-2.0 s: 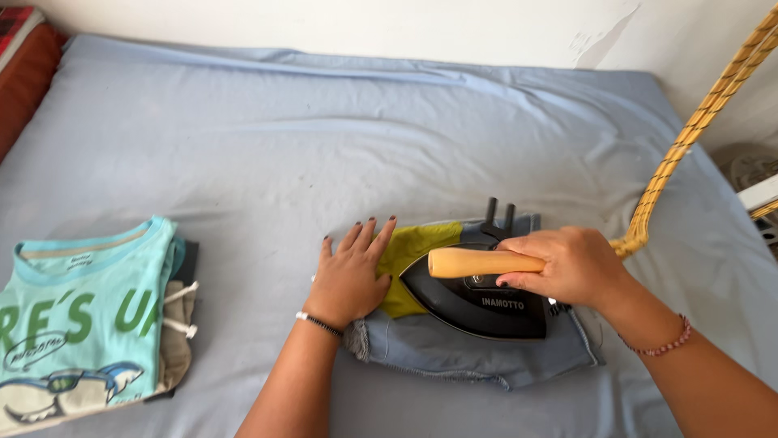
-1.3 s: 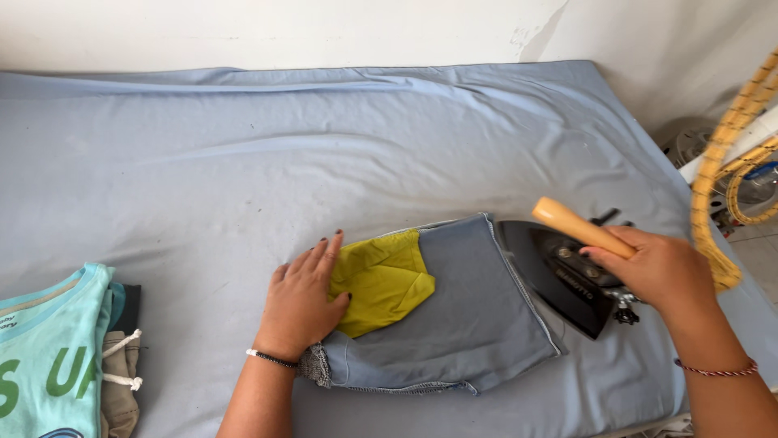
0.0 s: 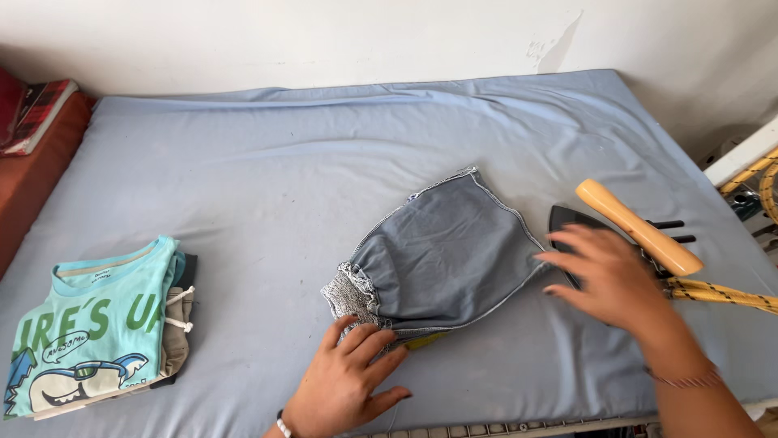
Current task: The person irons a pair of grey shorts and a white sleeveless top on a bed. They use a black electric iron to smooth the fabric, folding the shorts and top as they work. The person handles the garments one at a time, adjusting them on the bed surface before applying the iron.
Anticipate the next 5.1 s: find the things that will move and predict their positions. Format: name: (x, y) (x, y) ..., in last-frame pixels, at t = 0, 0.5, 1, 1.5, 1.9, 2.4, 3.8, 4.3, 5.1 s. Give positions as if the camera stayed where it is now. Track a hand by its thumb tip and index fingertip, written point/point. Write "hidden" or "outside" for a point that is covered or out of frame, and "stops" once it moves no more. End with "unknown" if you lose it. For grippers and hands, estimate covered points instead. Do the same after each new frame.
black iron with wooden handle: (614, 241) (614, 260) (551, 249) (442, 263) (460, 251) (477, 233) (596, 226) stops
grey shorts with lime-green pocket: (438, 262) (419, 273) (419, 273) (419, 273) (419, 273) (419, 273) (447, 266) (466, 297) (473, 260)
left hand: (407, 389)/(404, 344) (401, 364)/(398, 313) (403, 365)/(394, 307) (403, 370)/(394, 315) (404, 370)/(395, 313) (400, 368)/(394, 311) (367, 330)/(355, 287) (410, 344)/(409, 278) (427, 225)/(419, 229)
right hand: (554, 290)/(545, 260) (650, 264)/(663, 224) (613, 262)/(615, 212) (471, 255)/(451, 218) (492, 248)/(473, 209) (503, 222)/(489, 185) (404, 353)/(383, 323) (520, 294)/(490, 291) (516, 225)/(522, 211)

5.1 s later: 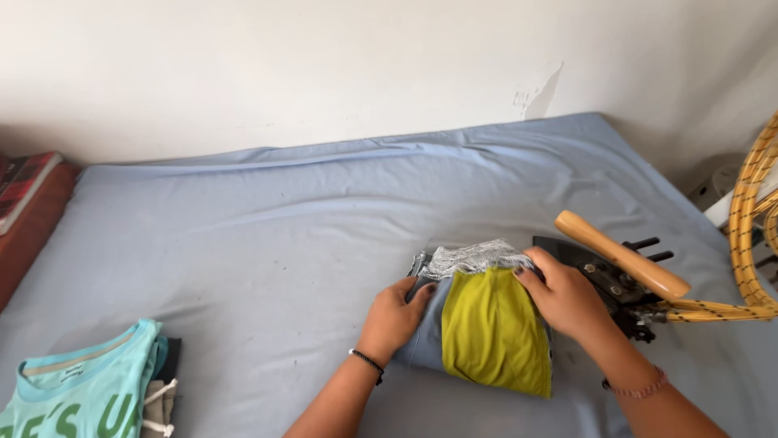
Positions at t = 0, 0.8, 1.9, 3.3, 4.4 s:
black iron with wooden handle: (605, 275) (605, 275) (589, 277) (502, 320) (482, 323)
grey shorts with lime-green pocket: (477, 319) (468, 332) (441, 307) (431, 324) (431, 324)
left hand: (426, 285)/(418, 287) (422, 290)/(399, 283) (399, 299)/(372, 273) (394, 287)/(388, 274) (395, 299)/(381, 258)
right hand: (519, 281)/(524, 265) (450, 355)/(443, 298) (613, 271)/(624, 234) (523, 306)/(512, 268) (524, 320)/(518, 280)

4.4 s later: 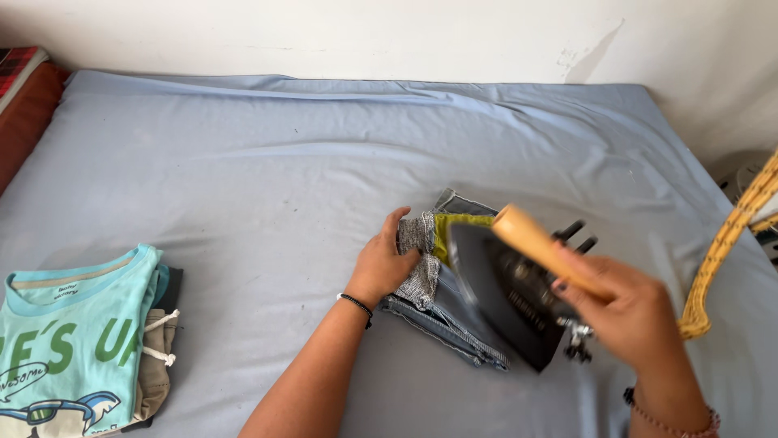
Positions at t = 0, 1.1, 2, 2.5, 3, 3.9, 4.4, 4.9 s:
black iron with wooden handle: (517, 282) (528, 311) (637, 274) stops
grey shorts with lime-green pocket: (442, 282) (442, 282) (462, 284) (489, 285) (507, 320) outside (66, 318) hidden
left hand: (414, 252)/(404, 208) (408, 241)/(401, 214) (428, 264)/(407, 215) (431, 240)/(403, 203) (402, 382)/(385, 316) outside (139, 302)/(104, 260) (371, 284)/(383, 218)
right hand: (557, 284)/(560, 243) (557, 303)/(548, 263) (545, 262)/(558, 223) (510, 239)/(505, 226) (506, 251)/(498, 198) (148, 342)/(150, 266) (277, 419)/(238, 372) outside/(510, 423)

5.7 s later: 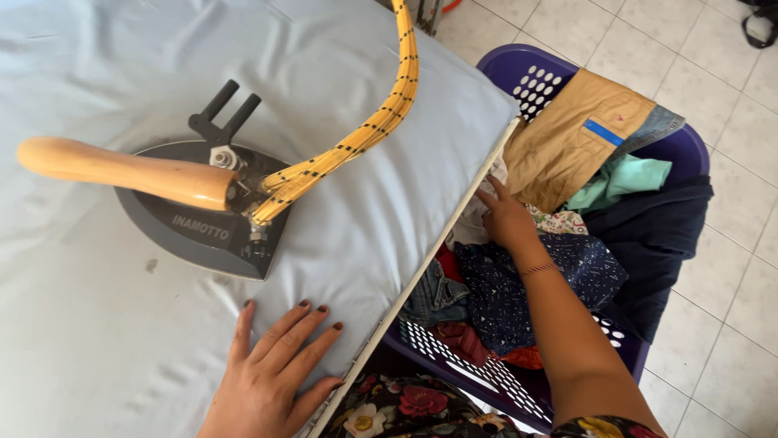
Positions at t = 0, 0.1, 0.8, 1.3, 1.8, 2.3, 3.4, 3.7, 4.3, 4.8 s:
white sleeveless top: (479, 209) (484, 202) (506, 230) outside outside outside (29, 421) (21, 433) outside outside
left hand: (336, 381)/(332, 329) (338, 376)/(334, 324) (297, 428)/(267, 348) outside outside outside outside outside outside outside
right hand: (492, 218)/(478, 194) (483, 214)/(475, 197) (540, 244)/(531, 229) outside outside (75, 331)/(1, 330) (10, 220)/(17, 205) (18, 268)/outside (161, 366)/(149, 361) (91, 268)/(112, 247)

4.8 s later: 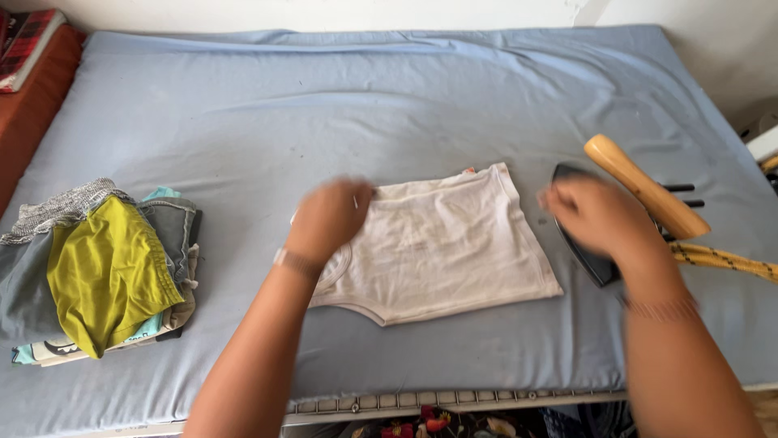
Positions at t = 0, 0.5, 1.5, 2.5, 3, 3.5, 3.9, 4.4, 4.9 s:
black iron with wooden handle: (620, 213) (620, 213) (620, 213) (517, 225) (475, 254) (457, 219) (441, 239) (431, 236) (482, 241)
left hand: (371, 195)/(361, 202) (358, 181)/(355, 184) (374, 184)/(360, 174) (364, 186)/(359, 186) (362, 185)/(359, 186) (364, 183)/(360, 184) (364, 180)/(358, 181) stops
right hand: (547, 205)/(552, 203) (499, 166)/(513, 165) (537, 175)/(544, 134) (553, 214)/(560, 177) (499, 246)/(478, 205) (473, 206)/(462, 169) (456, 224)/(436, 192) (447, 227)/(418, 196) (498, 227)/(485, 197)

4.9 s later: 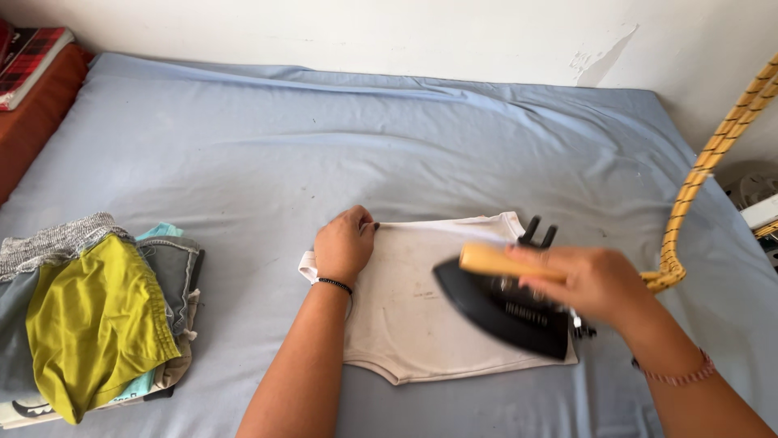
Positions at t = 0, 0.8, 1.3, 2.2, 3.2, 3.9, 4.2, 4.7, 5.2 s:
black iron with wooden handle: (511, 298) (520, 256) (508, 286) (452, 316) (408, 280) (426, 327) (389, 328) (484, 326) (561, 281)
left hand: (372, 225)/(366, 225) (373, 225)/(368, 226) (373, 224)/(369, 223) (376, 222)/(373, 220) (305, 245)/(308, 241) (306, 247)/(311, 242) (308, 246)/(309, 241) (312, 249)/(303, 248) (303, 252)/(296, 250)
right hand: (526, 284)/(512, 252) (529, 234)/(528, 203) (527, 279)/(506, 247) (466, 310)/(442, 276) (415, 261)/(403, 225) (452, 324)/(418, 292) (401, 319)/(380, 283) (506, 328)/(483, 290) (575, 259)/(586, 230)

